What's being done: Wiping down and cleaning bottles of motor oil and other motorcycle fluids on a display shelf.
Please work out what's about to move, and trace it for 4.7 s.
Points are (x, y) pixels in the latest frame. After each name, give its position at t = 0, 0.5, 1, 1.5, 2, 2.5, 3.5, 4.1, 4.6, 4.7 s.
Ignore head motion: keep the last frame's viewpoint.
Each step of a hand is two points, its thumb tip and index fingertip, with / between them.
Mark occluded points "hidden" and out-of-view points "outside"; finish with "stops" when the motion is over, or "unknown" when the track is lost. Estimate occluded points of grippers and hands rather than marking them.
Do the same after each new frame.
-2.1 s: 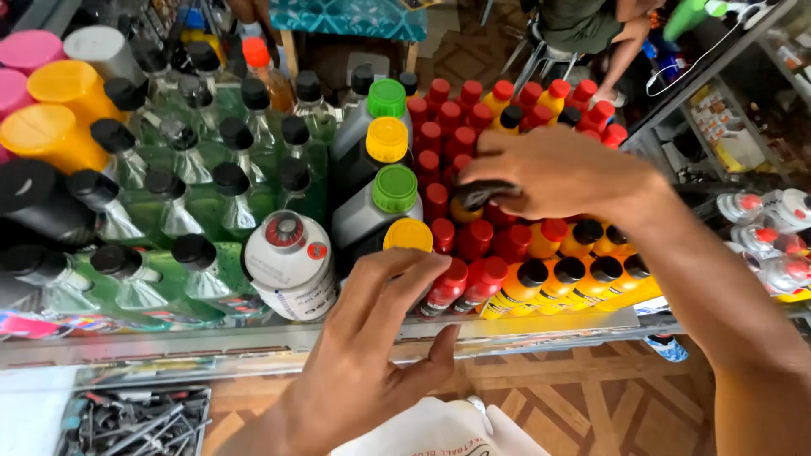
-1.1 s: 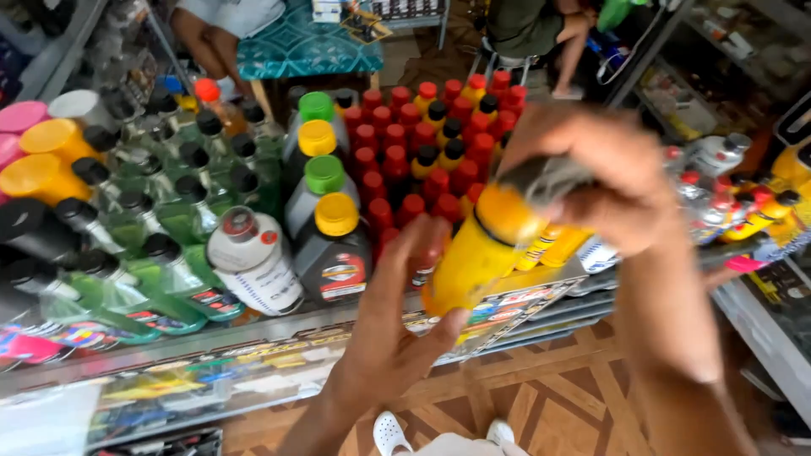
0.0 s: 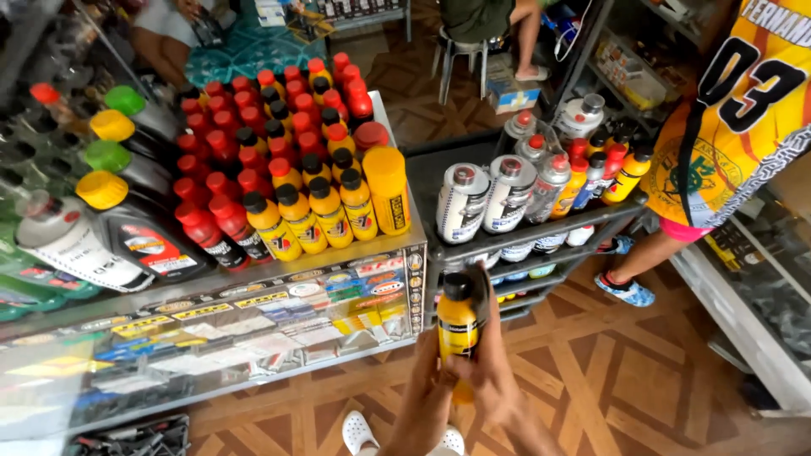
small yellow bottle with black cap: (459, 332) (369, 323) (223, 299) (152, 289) (148, 306) (242, 292) (207, 303) (246, 334) (217, 398) (214, 397)
dark wiping cloth: (478, 291) (380, 280) (244, 289) (185, 317) (164, 334) (247, 319) (235, 323) (266, 412) (202, 347) (198, 344)
left hand: (462, 361)/(462, 323) (373, 351)/(366, 309) (200, 325)/(212, 287) (139, 316)/(140, 280) (151, 323)/(156, 283) (248, 315)/(247, 285) (207, 318)/(208, 283) (225, 358)/(241, 318) (228, 402)/(262, 367) (226, 407)/(251, 373)
right hand: (454, 369)/(476, 271) (363, 355)/(382, 269) (224, 372)/(236, 281) (179, 408)/(166, 311) (137, 411)/(167, 319) (222, 356)/(261, 283) (185, 381)/(245, 309) (265, 391)/(257, 384) (187, 381)/(179, 358) (177, 381)/(179, 353)

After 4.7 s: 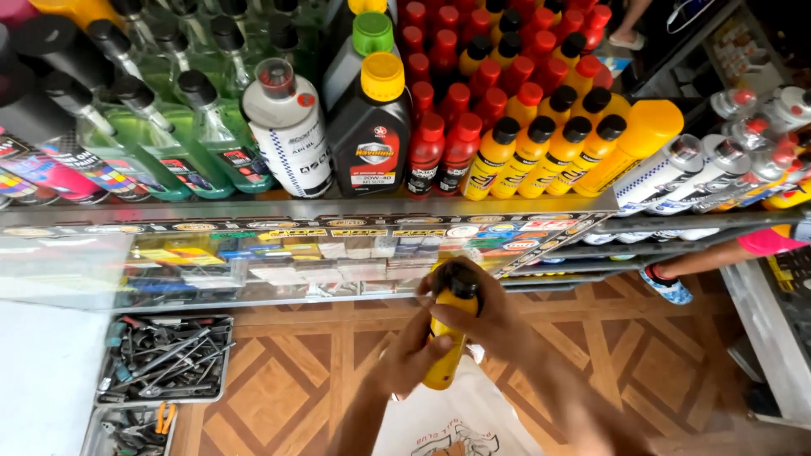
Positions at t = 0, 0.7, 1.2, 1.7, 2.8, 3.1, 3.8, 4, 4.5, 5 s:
small yellow bottle with black cap: (450, 332) (573, 351) (631, 273) (666, 208) (619, 190) (655, 122) outside (442, 1) (442, 63) (446, 69)
small red bottle with black label: (444, 53) (444, 53) (444, 53) (444, 53) (444, 53) (444, 53) hidden hidden hidden (433, 41)
dark wiping cloth: (459, 279) (584, 269) (666, 262) (636, 299) (704, 164) (735, 89) outside outside (454, 48) hidden
left hand: (447, 342)/(455, 311) (568, 351)/(569, 311) (646, 282)/(632, 251) (690, 238)/(656, 186) (619, 231)/(599, 179) (662, 170)/(649, 97) outside (453, 0)/outside (437, 8)/outside (530, 169)/(532, 140)
right hand: (438, 312)/(433, 283) (609, 306)/(588, 307) (672, 263)/(652, 249) (635, 257)/(609, 272) (697, 173)/(689, 141) (687, 130)/(673, 76) outside outside (462, 60)/(444, 53) (452, 45)/(428, 25)

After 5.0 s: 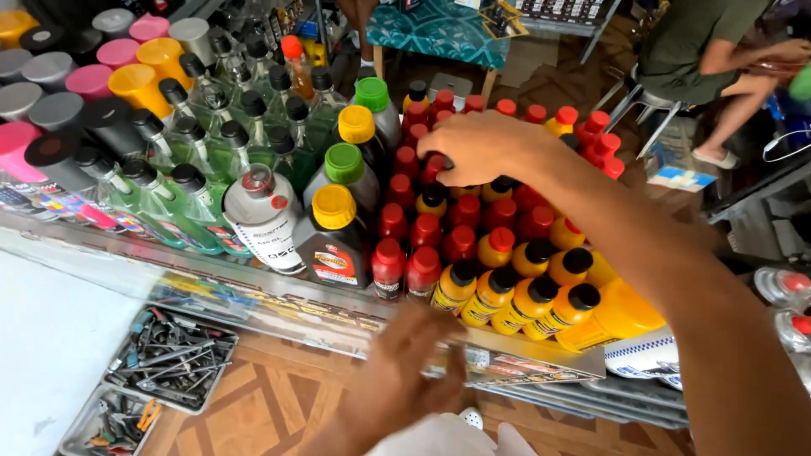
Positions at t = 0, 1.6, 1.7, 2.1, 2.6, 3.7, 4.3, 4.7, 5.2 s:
small red bottle with black label: (435, 168) (543, 218) (567, 234) (621, 377) outside (440, 433) (432, 393) (456, 407) (462, 391)
dark wiping cloth: hidden (648, 202) (684, 220) (805, 438) outside (435, 428) (415, 452) (441, 429) (448, 417)
right hand: (448, 179)/(431, 155) (605, 209)/(588, 159) (640, 234)/(612, 171) (711, 401)/(708, 362) outside outside/(444, 419) outside/(397, 448) outside/(446, 428) outside/(450, 425)

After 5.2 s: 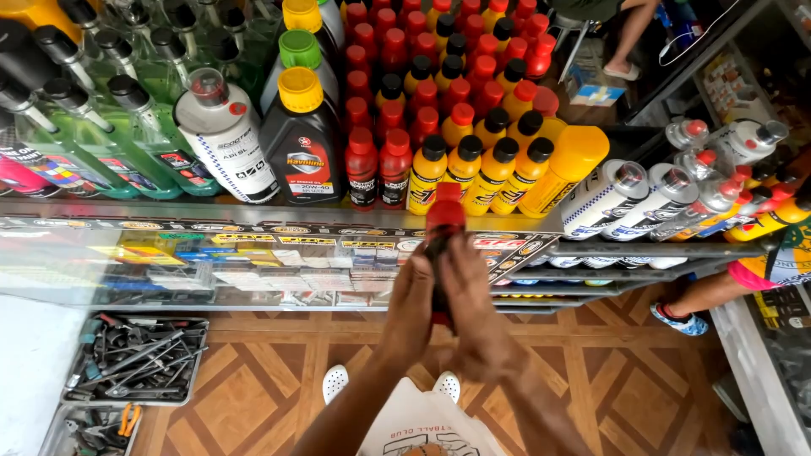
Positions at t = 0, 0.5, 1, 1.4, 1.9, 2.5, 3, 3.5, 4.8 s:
small red bottle with black label: (444, 253) (450, 248) (444, 251) (446, 261) (440, 255) (446, 261) (449, 252) (448, 250) (436, 303)
dark wiping cloth: (438, 257) (451, 248) (447, 290) (445, 265) (453, 286) (459, 281) (463, 259) (429, 339) (436, 239)
left hand: (419, 259)/(446, 246) (419, 254)/(435, 225) (440, 272)/(426, 228) (441, 281)/(440, 245) (438, 279)/(423, 238) (452, 289)/(439, 249) (447, 274)/(438, 236) (474, 280)/(449, 227) (449, 333)/(452, 303)
right hand: (414, 350)/(442, 258) (432, 380)/(443, 255) (429, 337)/(445, 260) (439, 333)/(453, 256) (444, 330)/(458, 252) (434, 326)/(469, 241) (456, 304)/(478, 230) (460, 285)/(431, 276) (424, 281)/(421, 243)

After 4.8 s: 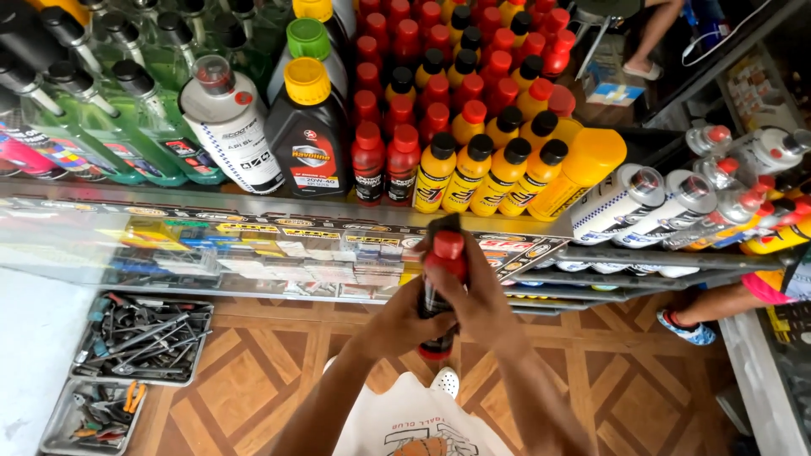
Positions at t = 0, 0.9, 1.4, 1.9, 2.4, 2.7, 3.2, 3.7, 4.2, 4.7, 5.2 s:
small red bottle with black label: (440, 296) (465, 256) (523, 53) outside outside (394, 26) (399, 52) stops
small red bottle with black label: (407, 38) (407, 38) hidden hidden hidden hidden hidden (399, 12) outside (569, 207) (499, 300)
dark wiping cloth: (442, 232) (499, 213) outside outside outside outside (400, 16) outside outside (645, 180) (475, 279)
left hand: (452, 328)/(456, 297) (476, 291)/(455, 243) (531, 88)/(542, 8) outside outside (385, 17)/outside (379, 21)/outside outside (339, 9)/outside (558, 260)/(563, 208) (485, 318)/(497, 289)
right hand: (428, 274)/(427, 235) (483, 222)/(479, 213) outside outside outside (412, 14)/outside (408, 32)/(396, 26) (425, 38)/(401, 26) outside (645, 194)/(605, 161) (483, 327)/(494, 292)

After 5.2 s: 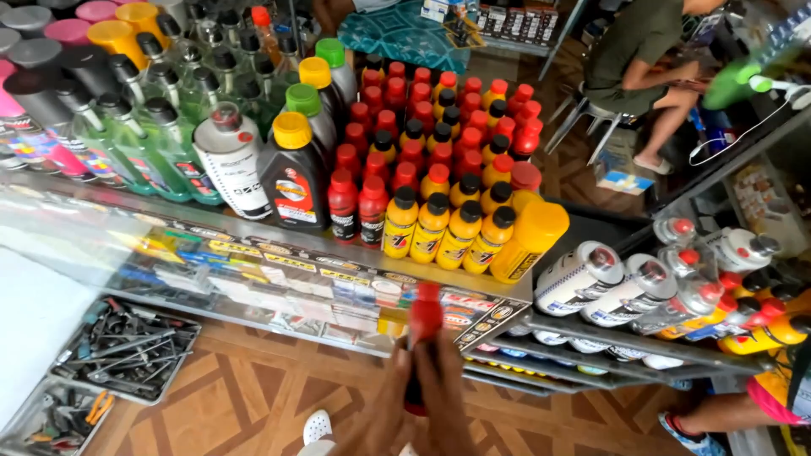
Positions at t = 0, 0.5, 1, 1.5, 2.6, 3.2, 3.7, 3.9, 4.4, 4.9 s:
small red bottle with black label: (423, 345) (298, 348) (200, 321) (195, 289) (222, 313) (298, 316) (338, 298) (382, 305) (416, 287) (390, 258)
dark wiping cloth: (375, 307) (293, 356) (222, 313) (207, 324) (218, 332) (306, 314) (336, 308) (408, 300) (432, 279) (402, 275)
left hand: (401, 357)/(426, 336) (280, 361)/(308, 335) (202, 338)/(208, 304) (188, 306)/(200, 278) (212, 327)/(227, 286) (263, 328)/(297, 302) (331, 310)/(341, 278) (364, 313)/(372, 279) (399, 296)/(403, 268) (386, 273)/(384, 248)
right hand: (409, 372)/(426, 339) (296, 401)/(282, 330) (222, 351)/(226, 328) (198, 344)/(196, 329) (190, 404)/(228, 319) (304, 303)/(320, 272) (301, 397)/(335, 305) (370, 354)/(396, 277) (411, 342)/(429, 262) (390, 342)/(409, 265)

